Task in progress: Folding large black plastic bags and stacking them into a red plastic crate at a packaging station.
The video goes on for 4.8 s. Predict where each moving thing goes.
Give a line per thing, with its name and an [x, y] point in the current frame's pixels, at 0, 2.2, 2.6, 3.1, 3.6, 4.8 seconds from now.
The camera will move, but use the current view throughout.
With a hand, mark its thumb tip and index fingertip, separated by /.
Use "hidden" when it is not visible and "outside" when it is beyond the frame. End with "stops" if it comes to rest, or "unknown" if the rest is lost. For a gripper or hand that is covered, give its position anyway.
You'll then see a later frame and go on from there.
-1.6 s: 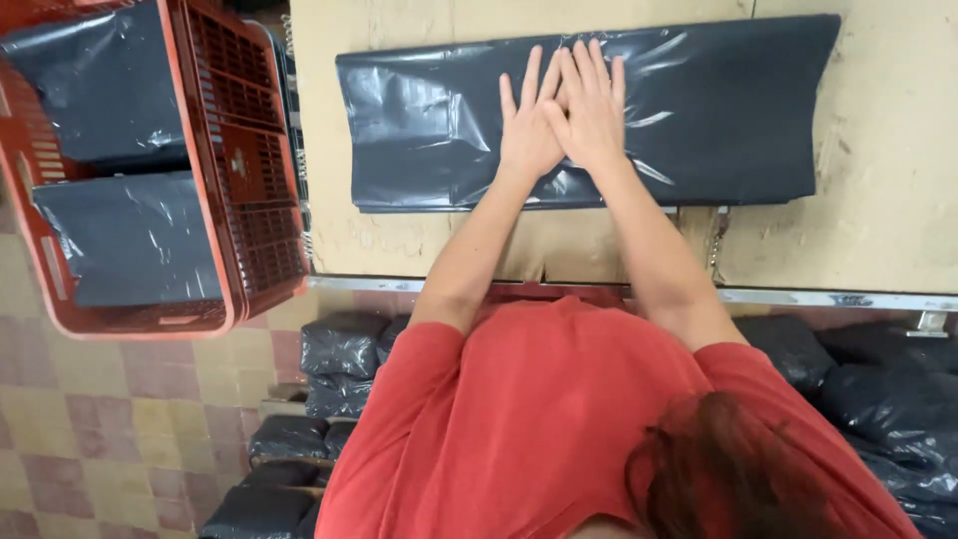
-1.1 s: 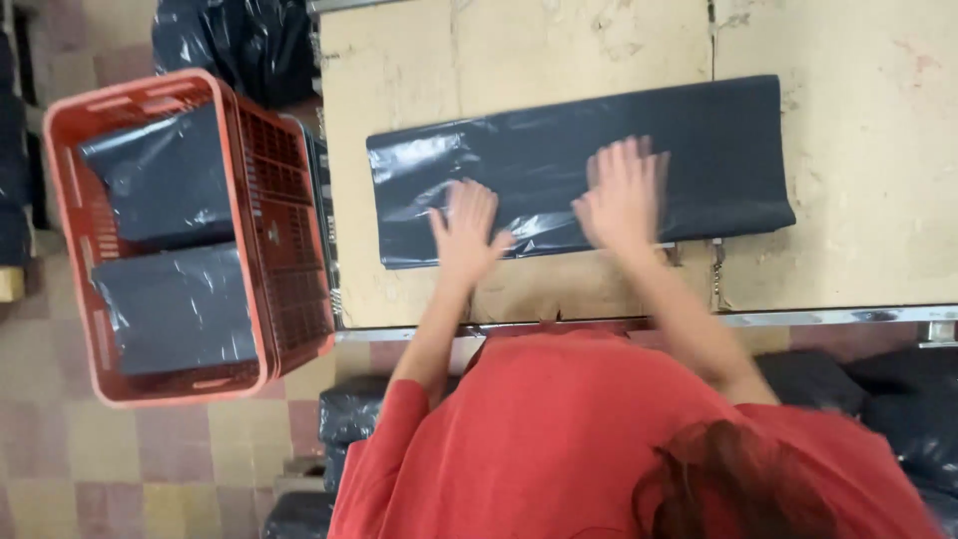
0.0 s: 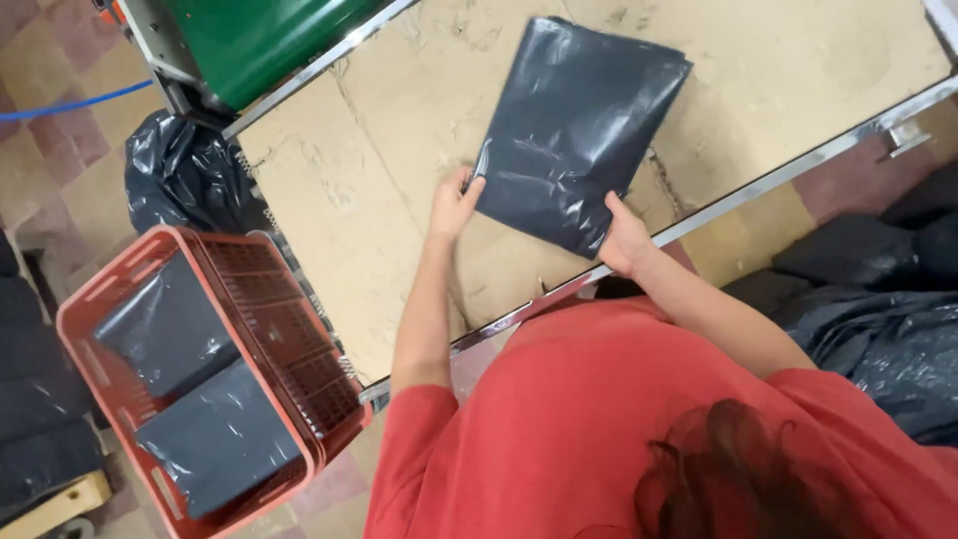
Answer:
black plastic bag bundle: [576, 135] [220, 433] [226, 436] [213, 440] [221, 433] [225, 444]
right hand: [601, 189]/[576, 192] [200, 377]/[176, 376] [242, 364]/[222, 349] [277, 450]/[211, 434] [260, 443]/[215, 421] outside

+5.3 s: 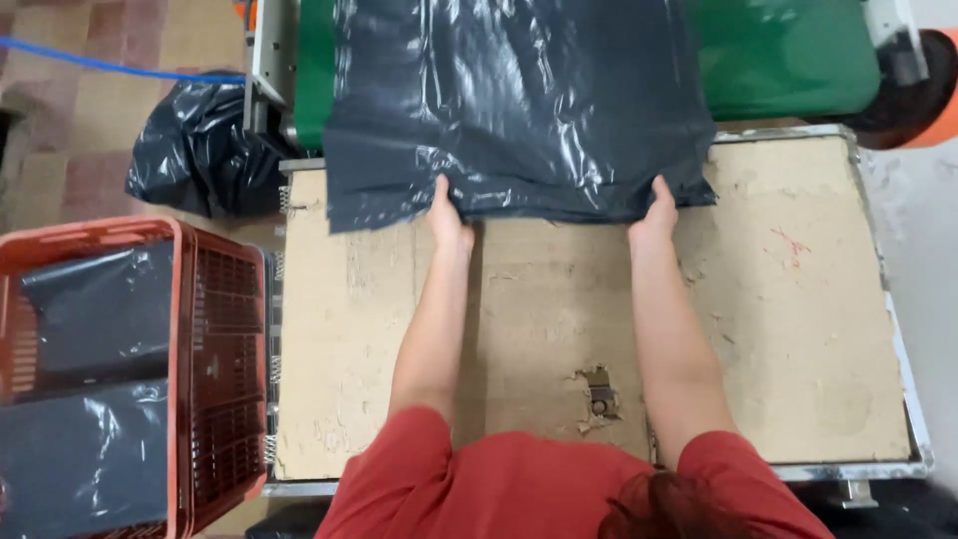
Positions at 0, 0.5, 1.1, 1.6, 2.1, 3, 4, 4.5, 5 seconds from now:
black plastic bag bundle: [516, 82] [535, 237] [529, 347] [549, 337] [537, 332] [538, 296] [556, 328] [578, 408] outside
left hand: [444, 168]/[445, 183] [437, 360]/[442, 368] [485, 416]/[474, 391] [470, 405]/[473, 398] [453, 410]/[460, 400] [375, 414]/[361, 419] [402, 380]/[406, 380] [315, 444]/[308, 411] outside
right hand: [659, 163]/[658, 180] [672, 355]/[682, 363] [666, 354]/[700, 342] [705, 356]/[716, 366] [687, 381]/[705, 389] [710, 381]/[725, 374] [687, 360]/[707, 344] [785, 383]/[820, 365] outside

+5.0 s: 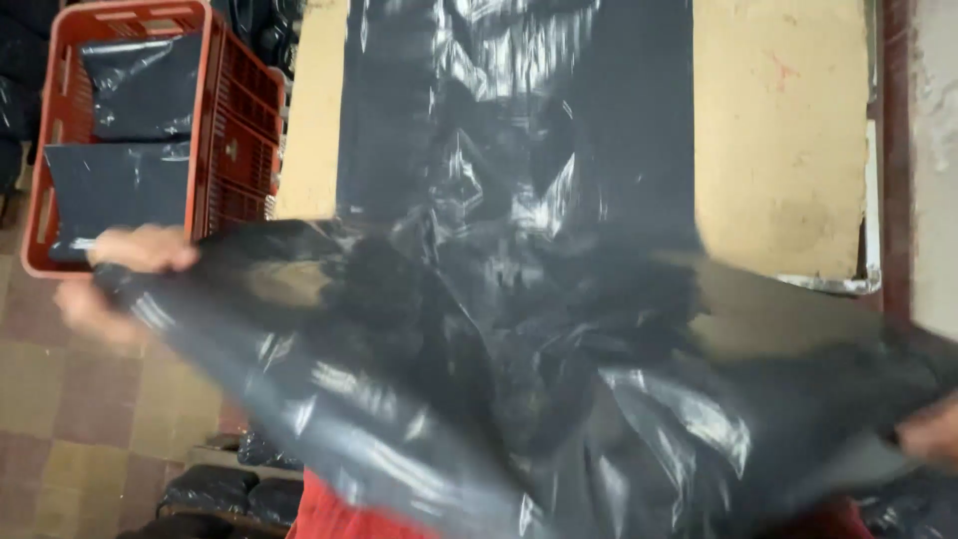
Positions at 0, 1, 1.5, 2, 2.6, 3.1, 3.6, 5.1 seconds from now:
black plastic bag bundle: [516, 262] [530, 58] [523, 114] [518, 120] [523, 95] [526, 89] [517, 105] [521, 114]
left hand: [75, 284]/[169, 250] [364, 176]/[339, 192] [338, 203]/[334, 213] [457, 159]/[438, 127] [463, 36]/[445, 8] [490, 14]/[486, 24] [331, 16]/[366, 40] [417, 103]/[424, 98]
right hand: [895, 407]/[885, 399] [682, 202]/[709, 207] [684, 226]/[701, 228] [565, 160]/[581, 124] [608, 15]/outside outside [670, 52]/[662, 59] [623, 84]/[613, 89]

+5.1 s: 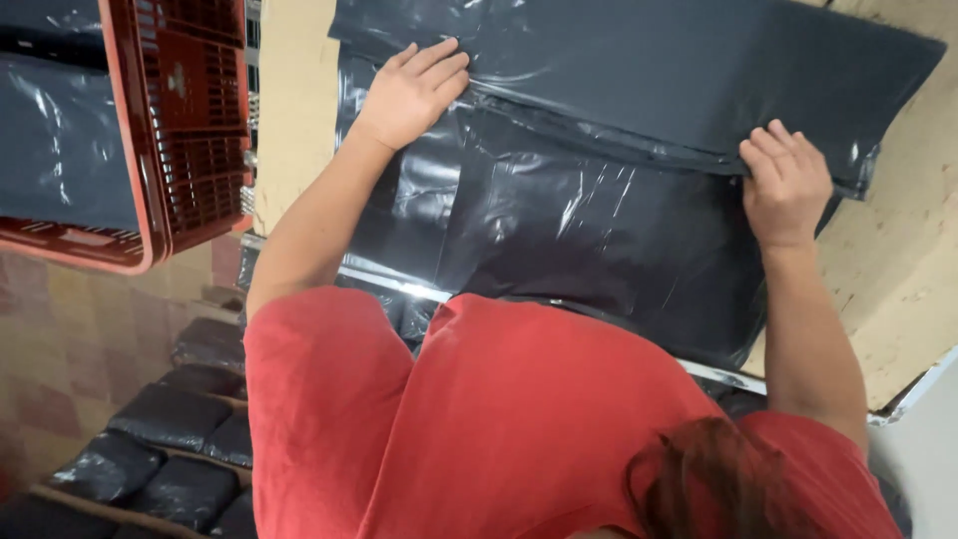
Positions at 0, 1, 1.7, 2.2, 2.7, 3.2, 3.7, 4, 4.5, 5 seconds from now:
black plastic bag bundle: [599, 150] [619, 110] [594, 99] [604, 114] [596, 190] [679, 166] [682, 164] [675, 216] [219, 130] outside
right hand: [759, 156]/[741, 148] [877, 144]/[872, 164] [589, 92]/[619, 39] [690, 185]/[746, 151] [547, 257]/[541, 234] [638, 251]/[627, 242] [678, 256]/[688, 248] [692, 242]/[709, 211] [334, 115]/[323, 55] outside

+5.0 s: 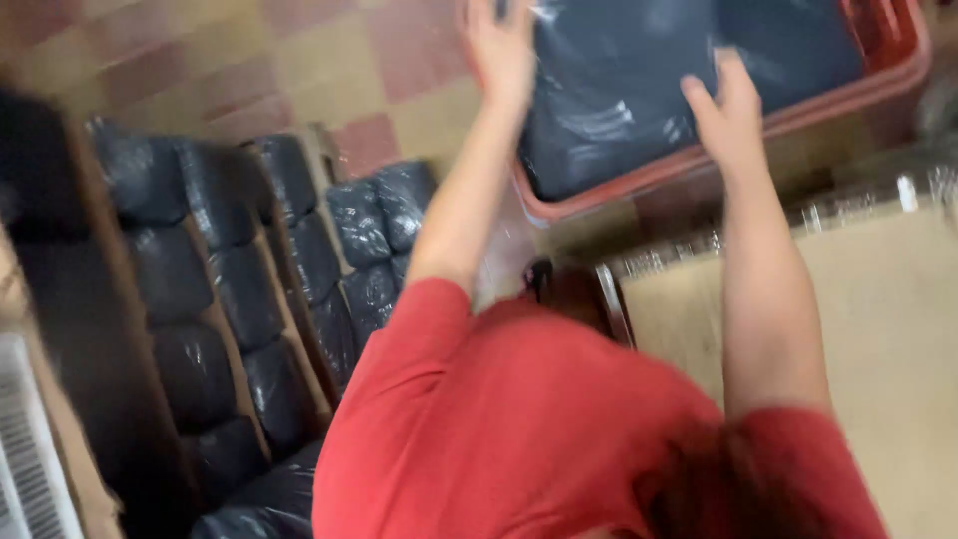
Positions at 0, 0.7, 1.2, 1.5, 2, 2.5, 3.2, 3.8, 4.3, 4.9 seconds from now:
black plastic bag bundle: [621, 82] [593, 45] [592, 61] [588, 70] [588, 68] [607, 74] stops
left hand: [528, 8]/outside [539, 31]/outside [623, 36]/outside [619, 40]/outside [631, 32]/outside [726, 333]/[741, 296] [773, 383]/[783, 354] [765, 383]/[782, 356] [759, 377]/[764, 357] [761, 378]/[759, 368]
right hand: [691, 87]/[703, 62] [638, 100]/[673, 48] [548, 143]/[598, 63] [548, 145]/[595, 71] [697, 204]/[741, 168] outside outside outside outside outside

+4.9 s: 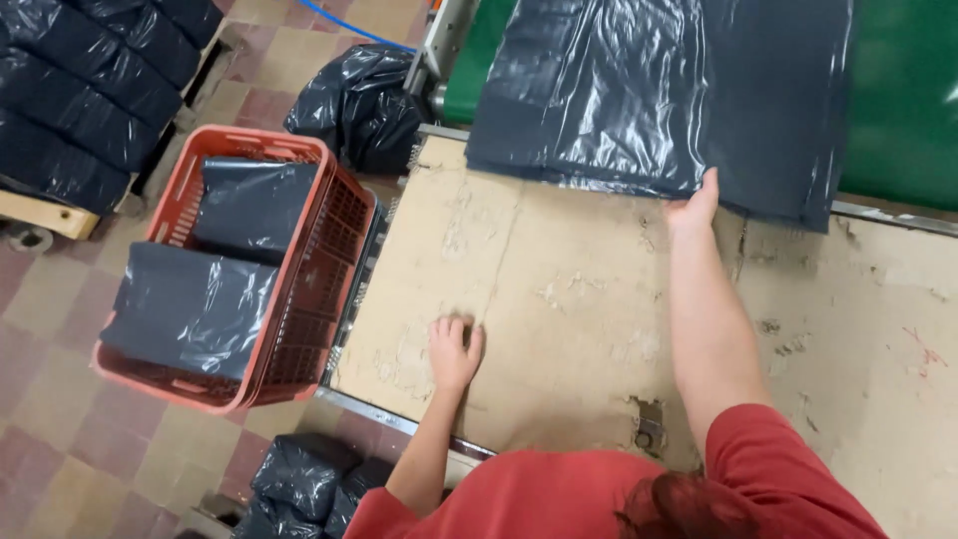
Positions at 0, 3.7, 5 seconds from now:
black plastic bag bundle: [662, 82] [576, 413] [605, 296]
left hand: [479, 328]/[471, 325] [203, 372]/[250, 354] [389, 355]/[380, 363]

